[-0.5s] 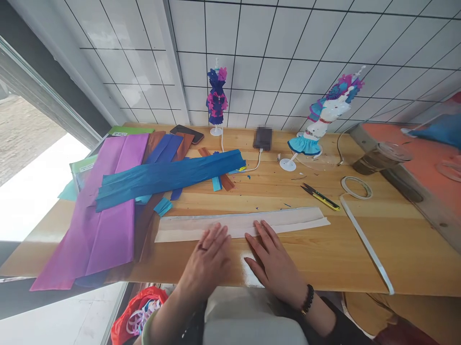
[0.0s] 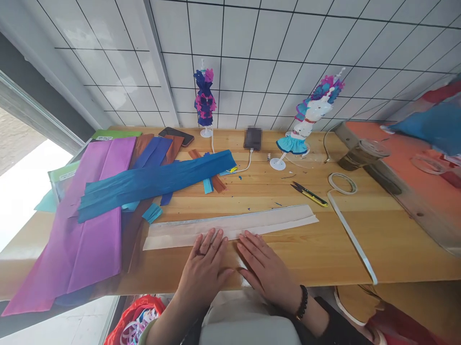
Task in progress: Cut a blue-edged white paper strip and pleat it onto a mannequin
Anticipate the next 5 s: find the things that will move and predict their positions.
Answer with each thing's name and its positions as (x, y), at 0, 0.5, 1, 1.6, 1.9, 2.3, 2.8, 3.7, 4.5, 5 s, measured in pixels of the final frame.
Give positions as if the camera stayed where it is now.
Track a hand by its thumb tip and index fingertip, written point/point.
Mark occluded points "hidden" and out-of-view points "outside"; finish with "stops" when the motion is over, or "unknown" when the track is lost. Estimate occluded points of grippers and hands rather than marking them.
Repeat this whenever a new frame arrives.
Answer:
left hand: (232, 267)/(228, 240) (232, 266)/(228, 239) (229, 265)/(229, 239) (229, 267)/(226, 239) (222, 269)/(215, 238) (205, 264)/(197, 236) (187, 263)/(181, 236) (185, 260)/(182, 236) (182, 263)/(188, 240) (182, 265)/(187, 241)
right hand: (243, 268)/(236, 244) (266, 255)/(261, 231) (275, 251)/(271, 225) (299, 235)/(298, 213) (302, 237)/(299, 214) (301, 240)/(300, 215) (301, 238)/(299, 215) (242, 267)/(234, 236) (277, 254)/(272, 225) (307, 234)/(304, 212)

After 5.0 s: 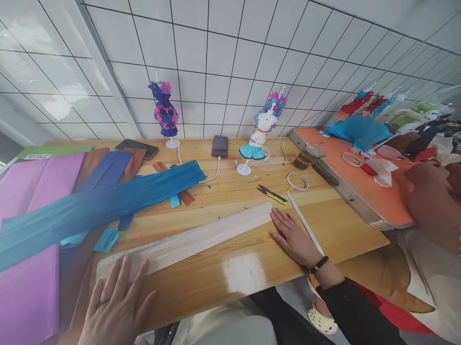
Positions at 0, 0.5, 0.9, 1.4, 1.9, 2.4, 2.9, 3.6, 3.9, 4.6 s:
blue-edged white paper strip: (200, 238) (200, 238) (200, 238) (203, 238) (203, 239) (203, 242) (212, 238) (202, 247) (203, 247) (207, 249)
left hand: (146, 300)/(152, 268) (147, 296)/(150, 264) (142, 296)/(141, 263) (139, 300)/(124, 269) (92, 322)/(97, 300) (123, 289)/(123, 272) (153, 269)/(151, 252) (124, 262)/(127, 266) (121, 268)/(123, 266) (146, 290)/(155, 257)
right hand: (273, 234)/(269, 213) (273, 231)/(268, 215) (278, 220)/(269, 216) (279, 221)/(271, 216) (280, 223)/(272, 217) (278, 223)/(271, 217) (280, 221)/(272, 217) (272, 215)/(271, 212) (272, 215)/(273, 218) (270, 210)/(272, 211)

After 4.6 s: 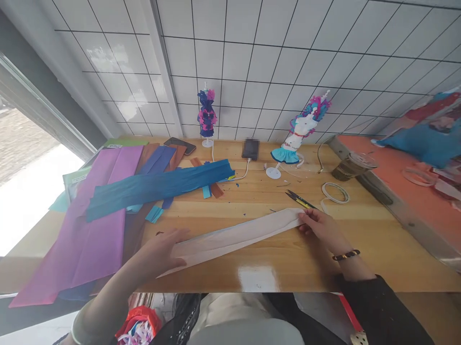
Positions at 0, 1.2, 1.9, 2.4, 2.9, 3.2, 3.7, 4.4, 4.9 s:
blue-edged white paper strip: (232, 239) (219, 234) (219, 234) (220, 231) (224, 209) (232, 190) (222, 185) (217, 181) (211, 179)
long blue crepe paper strip: (160, 187) (160, 187) (160, 187) (160, 187) (160, 187) (160, 187) (160, 187) (166, 198) (160, 203)
left hand: (181, 257)/(189, 234) (151, 246)/(163, 246) (131, 229)/(132, 230) (139, 226)/(135, 231) (143, 184)/(143, 185) (162, 147)/(161, 144) (173, 158)/(175, 161) (218, 180)/(217, 194) (216, 183)/(211, 191)
right hand: (299, 215)/(301, 217) (308, 236)/(306, 242) (296, 230)/(294, 227) (295, 230)/(297, 233) (302, 225)/(300, 217) (303, 219)/(301, 213) (263, 211)/(262, 207) (247, 205)/(246, 195) (240, 203)/(239, 194)

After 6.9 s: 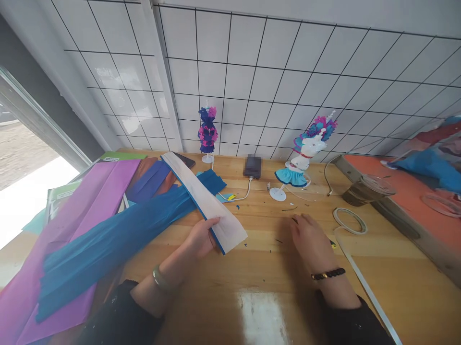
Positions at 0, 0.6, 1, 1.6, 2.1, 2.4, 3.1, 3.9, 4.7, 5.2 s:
yellow and black thread snips: (331, 243) (308, 221) (267, 229) (251, 248) stops
left hand: (221, 220)/(226, 216) (228, 226)/(228, 220) (221, 218)/(222, 213) (217, 215)/(218, 210) (228, 222)/(228, 217) (234, 230)/(234, 228) (237, 233)/(239, 229) (237, 235)/(239, 225) (232, 224)/(235, 223) (236, 234)/(239, 228)
right hand: (293, 225)/(289, 220) (319, 231)/(311, 223) (265, 219)/(259, 228) (246, 237)/(240, 248) (248, 232)/(240, 248) (249, 230)/(241, 245) (250, 229)/(241, 244) (250, 230)/(244, 246) (248, 232)/(245, 248) (248, 230)/(253, 259)

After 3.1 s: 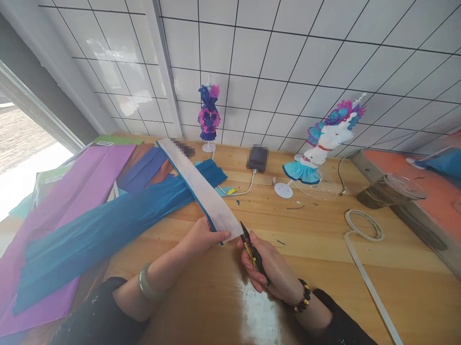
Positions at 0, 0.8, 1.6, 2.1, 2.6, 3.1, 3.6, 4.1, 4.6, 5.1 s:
blue-edged white paper strip: (201, 188) (203, 189) (203, 191) (204, 195) (205, 195) (206, 196) (207, 197) stops
left hand: (234, 234)/(237, 228) (234, 236)/(238, 224) (229, 223)/(232, 222) (233, 235)/(237, 227) (234, 236)/(237, 228) (234, 237)/(236, 227) (236, 243)/(239, 233) (238, 243)/(240, 234) (237, 242)/(240, 232) (234, 234)/(235, 228)
right hand: (250, 231)/(238, 245) (250, 231)/(241, 248) (247, 234)/(242, 250) (247, 231)/(251, 263) (248, 233)/(252, 262) (247, 233)/(251, 257) (249, 234)/(247, 257) (249, 233)/(249, 258) (247, 234)/(247, 256) (246, 236)/(249, 263)

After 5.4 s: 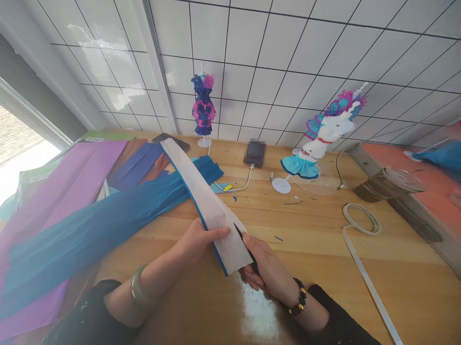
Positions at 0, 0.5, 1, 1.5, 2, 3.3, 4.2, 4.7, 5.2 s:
yellow and black thread snips: (247, 249) (259, 235) (258, 232) (262, 227) (246, 248) (247, 248) (247, 256) stops
left hand: (230, 230)/(231, 225) (220, 218)/(218, 214) (225, 221)/(232, 225) (214, 212)/(223, 215) (204, 200)/(216, 201) (223, 222)/(223, 212) (232, 231)/(233, 220) (230, 232)/(230, 217) (231, 233)/(229, 217)
right hand: (243, 234)/(246, 261) (258, 223)/(248, 223) (243, 233)/(246, 221) (252, 225)/(250, 220) (243, 235)/(237, 251) (244, 234)/(237, 250) (244, 238)/(235, 249) (247, 236)/(237, 251) (246, 235)/(237, 250)

